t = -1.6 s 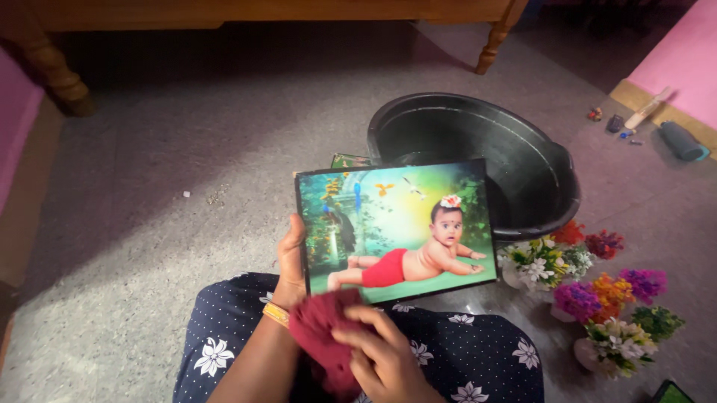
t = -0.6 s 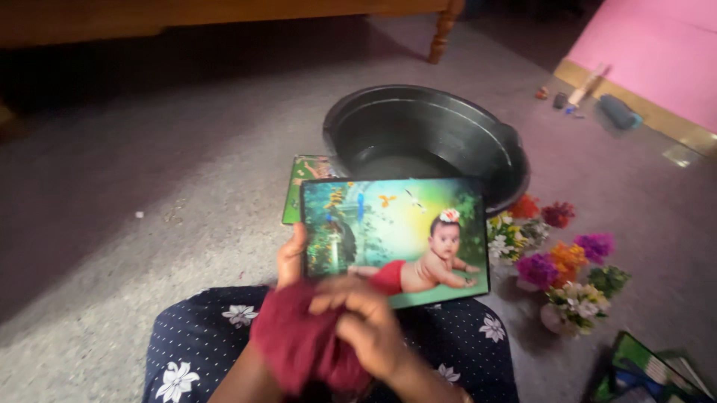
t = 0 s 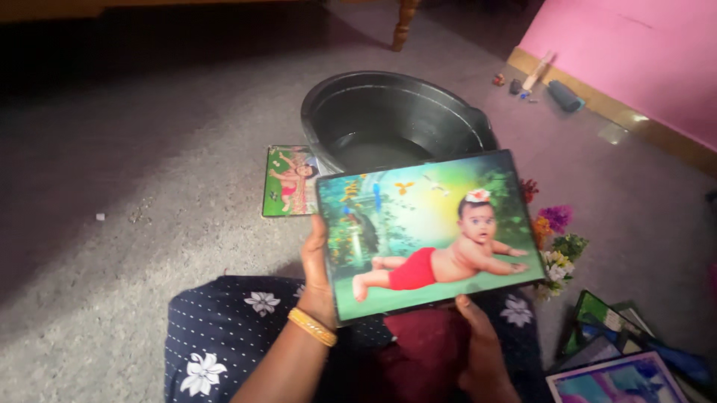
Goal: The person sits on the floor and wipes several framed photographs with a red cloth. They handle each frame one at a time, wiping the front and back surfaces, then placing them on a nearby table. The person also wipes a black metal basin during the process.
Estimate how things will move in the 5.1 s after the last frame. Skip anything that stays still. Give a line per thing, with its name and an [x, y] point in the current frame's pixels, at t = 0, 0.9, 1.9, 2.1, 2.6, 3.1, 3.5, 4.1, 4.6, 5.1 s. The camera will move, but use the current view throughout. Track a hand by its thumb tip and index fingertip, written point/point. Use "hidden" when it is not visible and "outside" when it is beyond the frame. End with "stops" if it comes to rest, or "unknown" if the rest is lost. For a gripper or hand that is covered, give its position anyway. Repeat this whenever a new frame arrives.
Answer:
red cloth: [426, 349] outside outside outside [577, 302] [369, 263] [333, 264] [331, 226] [469, 221] [519, 245]
framed baby photo with green forest background: [428, 235] outside outside outside hidden hidden hidden hidden hidden hidden
framed baby photo with Taj Mahal background: [291, 180] [291, 180] [291, 180] [291, 180] [291, 180] [291, 180] [292, 136] [227, 64] [314, 246] [517, 304]
left hand: [314, 215]/[358, 210] [636, 267]/[674, 264] outside outside [542, 254]/[550, 252] [310, 224]/[312, 226] [288, 213]/[275, 222] [170, 209]/[217, 203] [200, 202]/[269, 179] [327, 239]/[383, 212]
right hand: [458, 304]/[434, 296] outside outside outside [636, 281]/[616, 264] [383, 222]/[372, 221] [347, 222]/[338, 220] [337, 196]/[331, 197] [443, 191]/[433, 192] [510, 207]/[501, 204]

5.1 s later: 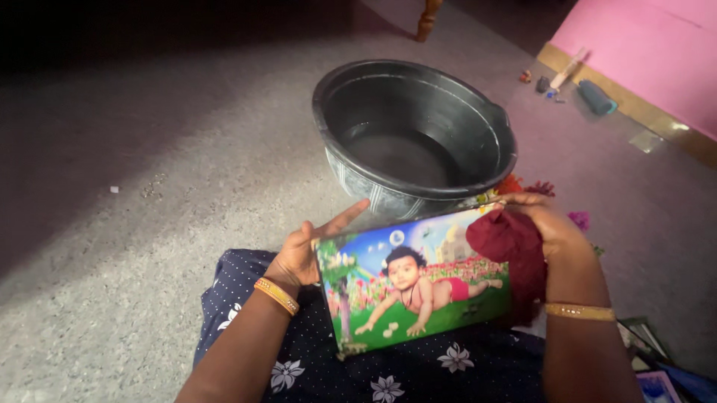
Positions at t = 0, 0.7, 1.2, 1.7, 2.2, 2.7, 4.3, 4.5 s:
red cloth: [513, 249] [555, 215] [551, 240] [366, 262] [449, 253] [415, 277] [460, 272] [350, 335]
framed baby photo with Taj Mahal background: [417, 278] [406, 239] [360, 208] [438, 220] [428, 214] [468, 177] [494, 181] [499, 167]
left hand: [305, 223]/[370, 203] [329, 221]/[354, 183] [316, 182]/[334, 157] [342, 201]/[365, 193] [317, 199]/[356, 185] [306, 195]/[338, 180] [314, 187]/[347, 170] [307, 179]/[338, 161]
right hand: [507, 209]/[498, 205] [623, 196]/[638, 178] [590, 193]/[622, 148] [353, 246]/[356, 207] [480, 211]/[485, 178] [428, 286]/[431, 252] [468, 291]/[475, 261] [348, 373]/[354, 358]

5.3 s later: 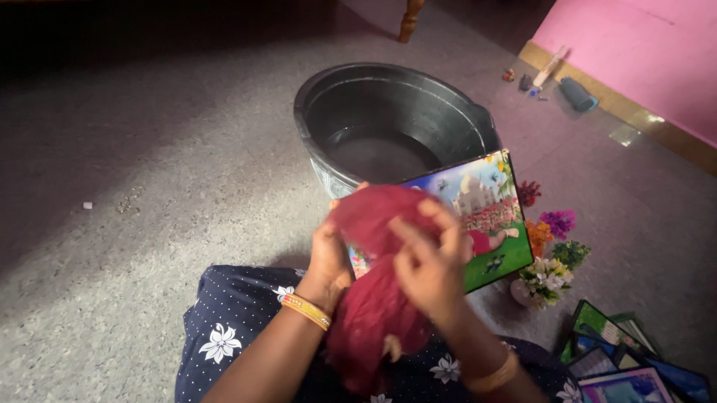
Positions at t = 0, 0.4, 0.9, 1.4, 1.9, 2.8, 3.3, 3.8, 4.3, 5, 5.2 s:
red cloth: [375, 269] [514, 237] [432, 273] [401, 259] [409, 241] [369, 267] [487, 229] [408, 271] [448, 246] [444, 266] [525, 261]
framed baby photo with Taj Mahal background: [454, 229] [412, 207] [410, 197] [410, 203] [418, 188] [403, 182] [411, 178] [408, 171] [407, 189] [425, 219] [417, 227]
left hand: [338, 209]/[364, 184] [296, 183]/[335, 163] [300, 177]/[335, 156] [305, 174]/[338, 159] [309, 157]/[343, 141] [297, 158]/[328, 144] [286, 158]/[322, 142] [278, 156]/[317, 141] [280, 161]/[316, 149] [324, 176]/[355, 166] [317, 177]/[347, 169]
right hand: [408, 248]/[398, 225] [531, 255]/[541, 230] [459, 293]/[454, 261] [408, 279]/[398, 249] [415, 261]/[406, 228] [376, 297]/[363, 265] [487, 237]/[487, 206] [425, 284]/[416, 253] [436, 270]/[436, 253] [461, 250]/[461, 220] [564, 242]/[584, 210]

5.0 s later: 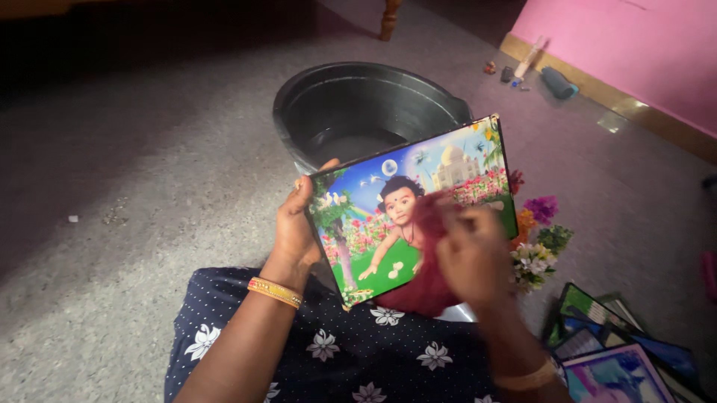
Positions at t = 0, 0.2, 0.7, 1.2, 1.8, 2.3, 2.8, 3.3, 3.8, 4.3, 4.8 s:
red cloth: [430, 255] [510, 245] [363, 253] [339, 248] [460, 278] [311, 346] [358, 275] [361, 271] [511, 280] [424, 275] [355, 257]
framed baby photo with Taj Mahal background: [409, 210] [401, 218] [437, 207] [436, 228] [395, 228] [380, 216] [399, 211] [423, 236] [379, 240] [399, 231] [430, 238]
left hand: [305, 174]/[336, 162] [298, 175]/[329, 166] [322, 182]/[351, 171] [358, 221]/[364, 201] [283, 189]/[321, 178] [291, 181]/[314, 169] [313, 186]/[337, 176] [322, 198]/[347, 189] [268, 198]/[302, 189] [310, 187]/[337, 177] [332, 192]/[349, 200]
right hand: [447, 239]/[444, 209] [547, 225]/[565, 192] [389, 249]/[399, 203] [348, 257]/[337, 219] [516, 258]/[530, 232] [328, 373]/[317, 356] [380, 282]/[370, 261] [380, 239]/[365, 208] [559, 268]/[563, 242] [454, 288]/[441, 259] [372, 236]/[358, 200]

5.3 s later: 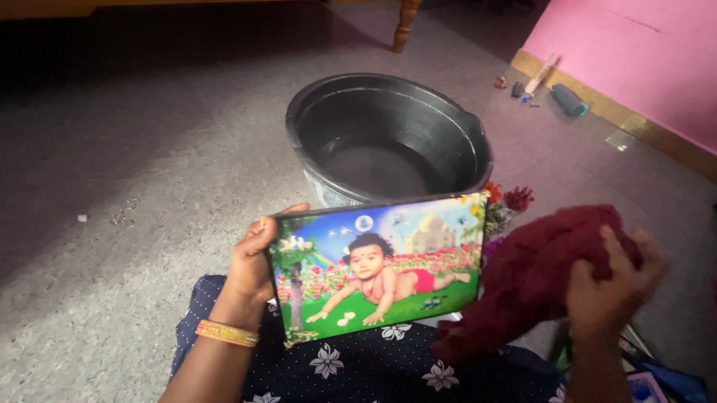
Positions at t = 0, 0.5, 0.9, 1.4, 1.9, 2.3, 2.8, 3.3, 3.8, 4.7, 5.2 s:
red cloth: [538, 274] [492, 306] [362, 308] [492, 323] [402, 329] [506, 301] [522, 257] [320, 234] [423, 343] [390, 262] [326, 233]
framed baby photo with Taj Mahal background: [378, 269] [385, 253] [464, 273] [398, 268] [331, 280] [348, 290] [337, 281] [348, 316] [327, 285] [330, 278] [337, 309]
left hand: [271, 220]/[304, 209] [302, 208]/[328, 199] [367, 273]/[374, 272] [290, 248]/[321, 229] [257, 169]/[271, 176] [263, 179]/[270, 184] [296, 169]/[304, 167] [303, 185]/[327, 161] [265, 181]/[272, 179] [303, 168]/[311, 167] [315, 165]/[327, 163]
right hand: [589, 266]/[601, 236] [535, 312]/[536, 278] [390, 287]/[370, 248] [540, 287]/[536, 261] [397, 399]/[399, 366] [435, 313]/[478, 253] [396, 269]/[456, 180] [324, 246]/[323, 202] [420, 310]/[409, 297] [429, 274]/[451, 174] [324, 270]/[322, 212]

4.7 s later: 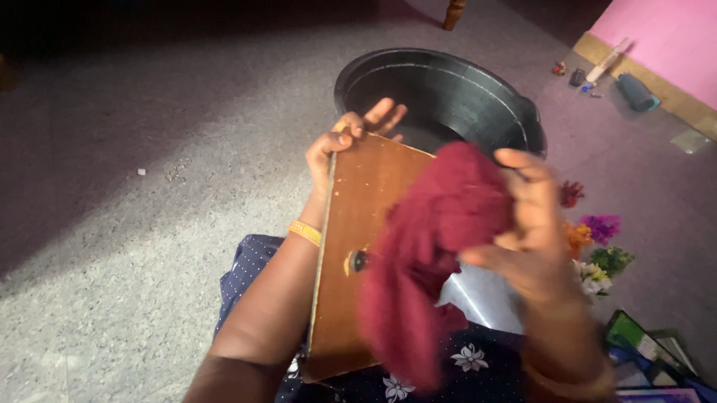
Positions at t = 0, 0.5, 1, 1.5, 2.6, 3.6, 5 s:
red cloth: [431, 241] [366, 206] [454, 270] [411, 277] [447, 354] [437, 280] outside
framed baby photo with Taj Mahal background: [364, 252] [369, 284] [363, 264] [357, 241] [467, 294] [496, 280] outside
left hand: [346, 139]/[355, 139] [358, 137]/[370, 136] [323, 152]/[333, 154] [316, 122]/[324, 120] [429, 128]/[425, 143] [431, 222]/[435, 215] outside
right hand: [472, 257]/[506, 155] [360, 243]/[365, 185] [476, 217]/[498, 183] [422, 289]/[427, 246] outside/[504, 363] [410, 268]/[416, 244] outside

